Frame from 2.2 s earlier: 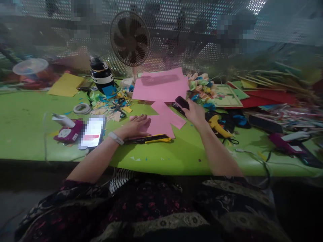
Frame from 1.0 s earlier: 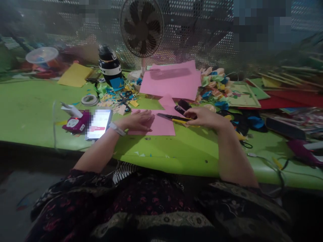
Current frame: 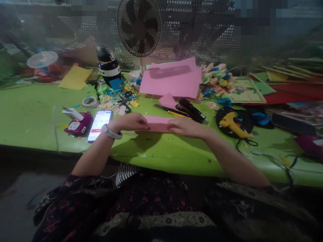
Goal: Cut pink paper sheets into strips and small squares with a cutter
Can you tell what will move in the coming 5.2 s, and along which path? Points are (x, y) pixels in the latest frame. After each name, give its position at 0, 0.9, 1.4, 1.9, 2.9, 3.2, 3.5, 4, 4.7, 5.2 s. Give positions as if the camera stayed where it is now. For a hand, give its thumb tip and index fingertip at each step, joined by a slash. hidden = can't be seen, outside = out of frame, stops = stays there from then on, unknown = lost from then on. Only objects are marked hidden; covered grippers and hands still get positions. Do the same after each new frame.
left hand: (151, 129)/(143, 132) (164, 153)/(165, 129) (157, 146)/(159, 133) (147, 129)/(153, 124) (154, 133)/(156, 125) stops
right hand: (170, 130)/(171, 133) (167, 137)/(162, 122) (162, 149)/(158, 130) (171, 128)/(160, 122) (167, 130)/(159, 125) stops

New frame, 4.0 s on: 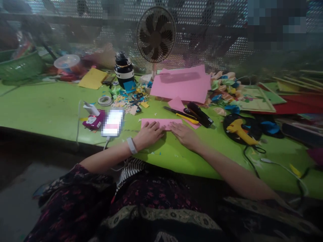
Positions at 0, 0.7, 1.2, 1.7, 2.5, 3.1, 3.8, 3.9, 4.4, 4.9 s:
left hand: (162, 134)/(164, 126) (163, 134)/(165, 127) (163, 135)/(164, 127) (166, 141)/(165, 127) (151, 146)/(152, 127) (149, 145)/(150, 127) (143, 136)/(143, 124) (148, 126)/(144, 123) (164, 133)/(156, 130) (163, 130)/(158, 129)
right hand: (173, 132)/(166, 126) (174, 132)/(166, 125) (174, 132)/(166, 126) (168, 138)/(166, 125) (179, 141)/(179, 125) (154, 146)/(154, 128) (172, 142)/(173, 129) (171, 136)/(172, 129) (161, 130)/(166, 130) (160, 131)/(168, 130)

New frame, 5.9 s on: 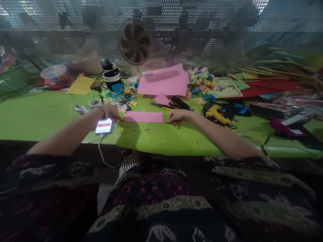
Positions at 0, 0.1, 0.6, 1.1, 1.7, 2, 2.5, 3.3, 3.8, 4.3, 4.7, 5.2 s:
yellow and black cutter: (168, 108) (168, 108) (166, 107) (165, 108) (176, 117) (177, 119) (177, 118) (176, 119) (173, 119) (172, 119) (172, 119) (174, 118)
left hand: (125, 122)/(116, 119) (127, 120)/(118, 120) (158, 123)/(154, 112) (160, 120)/(155, 112) (158, 119)/(154, 111) (158, 119)/(153, 112) (158, 119)/(154, 112) (158, 119)/(153, 112) (158, 119)/(153, 112) (158, 119)/(154, 112) (158, 119)/(153, 112) (160, 117)/(155, 110)
right hand: (165, 125)/(172, 123) (165, 125)/(171, 123) (166, 109)/(166, 106) (166, 111)/(165, 109) (181, 122)/(176, 118) (183, 124)/(177, 120) (182, 124)/(177, 120) (181, 124)/(175, 121) (175, 123)/(173, 120) (172, 122)/(170, 120) (173, 123)/(170, 121) (176, 122)/(174, 120)

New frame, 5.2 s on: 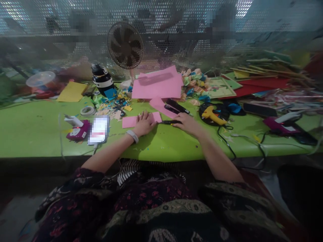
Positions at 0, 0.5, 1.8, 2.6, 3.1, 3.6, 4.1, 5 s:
yellow and black cutter: (171, 122) (172, 122) (167, 122) (163, 124) (162, 123) (161, 124) (162, 125) (155, 128)
small pink paper sheet: (142, 120) (146, 120) (151, 119) (152, 120) (155, 118) (151, 121) stops
left hand: (156, 121)/(151, 113) (150, 125)/(152, 117) (144, 120)/(148, 115) (141, 121)/(147, 118) (143, 121)/(149, 118) (140, 122)/(142, 121) stops
right hand: (172, 124)/(170, 123) (172, 124)/(170, 123) (168, 125)/(164, 122) (164, 127)/(160, 124) (163, 126)/(160, 123) (161, 126)/(159, 124) (163, 127)/(160, 124) (157, 130)/(154, 128)

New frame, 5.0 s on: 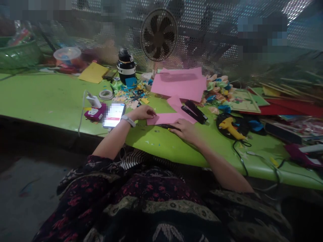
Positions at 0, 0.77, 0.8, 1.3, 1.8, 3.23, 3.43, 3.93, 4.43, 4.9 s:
black stapler: (194, 112) (194, 112) (194, 112) (194, 112) (194, 112) (194, 108) (193, 109) (200, 104) (191, 110) (190, 110)
yellow and black cutter: (168, 126) (162, 126) (162, 126) (160, 132) (164, 134) stops
small pink paper sheet: (165, 119) (165, 119) (166, 119) (166, 118) (166, 119) (178, 111) (178, 113) (183, 110) stops
right hand: (169, 129)/(166, 126) (163, 129)/(161, 127) (163, 129)/(161, 127) (161, 135)/(159, 131) (174, 119)/(173, 107) (192, 112)/(192, 109) (190, 110)/(192, 111) (198, 107)/(198, 106) (190, 111)/(189, 110) (190, 112)/(189, 112)

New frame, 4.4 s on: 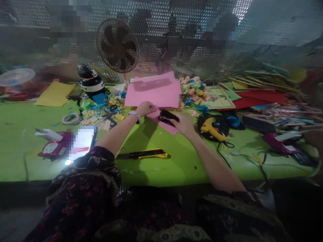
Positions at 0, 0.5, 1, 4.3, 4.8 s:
large pink paper sheet: (152, 92) (152, 92) hidden (156, 120) (155, 122)
left hand: (155, 111)/(150, 111) (135, 109)/(137, 96) unknown

